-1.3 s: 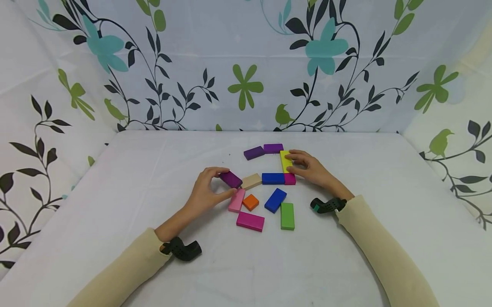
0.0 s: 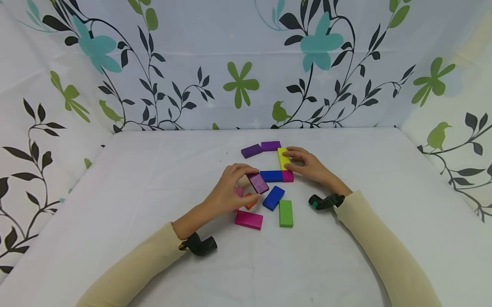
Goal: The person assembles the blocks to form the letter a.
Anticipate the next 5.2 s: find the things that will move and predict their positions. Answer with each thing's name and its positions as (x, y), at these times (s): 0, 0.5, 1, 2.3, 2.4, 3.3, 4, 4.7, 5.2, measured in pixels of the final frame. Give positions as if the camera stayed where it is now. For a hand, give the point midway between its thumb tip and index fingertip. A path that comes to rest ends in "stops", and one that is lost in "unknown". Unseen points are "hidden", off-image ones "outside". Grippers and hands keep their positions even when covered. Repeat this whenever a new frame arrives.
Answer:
plum purple rectangular block: (258, 183) (274, 185) (287, 184) (298, 193) stops
left hand: (255, 184) (269, 186) (282, 185) (294, 195) (294, 196) (291, 196) (290, 195) (291, 193) (289, 199)

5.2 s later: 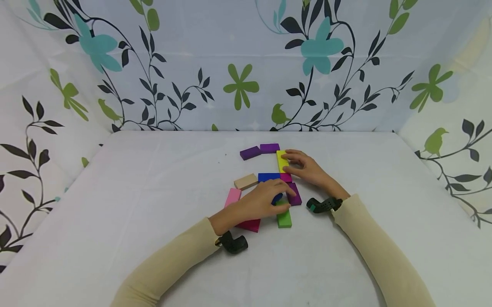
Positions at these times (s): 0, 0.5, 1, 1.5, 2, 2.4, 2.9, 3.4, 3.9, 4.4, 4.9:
green rectangular block: (284, 216) (284, 216) (284, 215) (289, 221) (288, 226) (286, 227) (282, 227) (276, 227) stops
left hand: (288, 201) (282, 206) (279, 210) (280, 216) (278, 225) (276, 226) (272, 227) (267, 227) (265, 227) (265, 226) (264, 220)

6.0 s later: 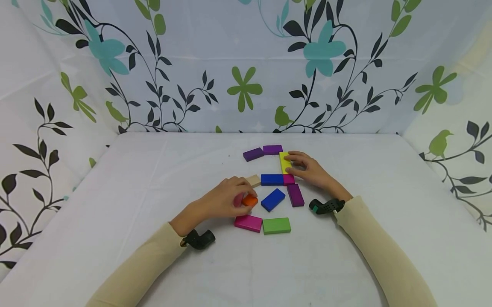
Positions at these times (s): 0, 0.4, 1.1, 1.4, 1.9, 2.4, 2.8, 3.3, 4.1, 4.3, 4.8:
small orange block: (251, 201) (250, 201) (251, 201) (252, 202) (252, 203) (255, 202) (259, 203) (266, 204) (280, 206) (284, 206) (294, 209)
left hand: (249, 204) (248, 202) (250, 202) (250, 203) (251, 203) (253, 203) (257, 204) (264, 206) (278, 207) (282, 208) (291, 210)

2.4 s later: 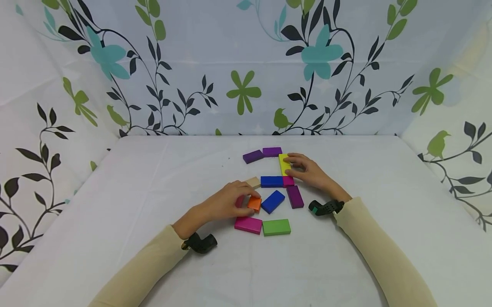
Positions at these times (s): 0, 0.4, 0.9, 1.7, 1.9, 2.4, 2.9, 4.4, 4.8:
small orange block: (254, 204) (259, 204) (266, 205) (280, 207) (284, 207) (294, 210) (299, 215) stops
left hand: (253, 205) (256, 206) (264, 207) (278, 208) (281, 209) (290, 211) (295, 217) (284, 209) (277, 204)

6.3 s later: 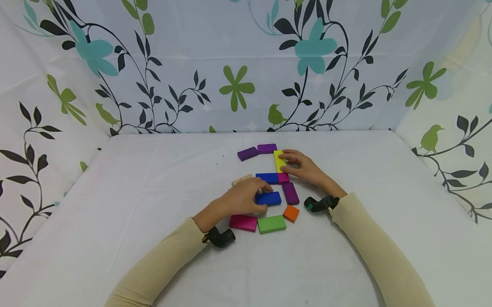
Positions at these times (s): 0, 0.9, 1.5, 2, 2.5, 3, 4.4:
blue rectangular block: (268, 199) (278, 198) (285, 205) (294, 209) (305, 216) (309, 220) (310, 223)
left hand: (265, 200) (274, 199) (282, 205) (291, 209) (300, 216) (304, 220) (302, 220)

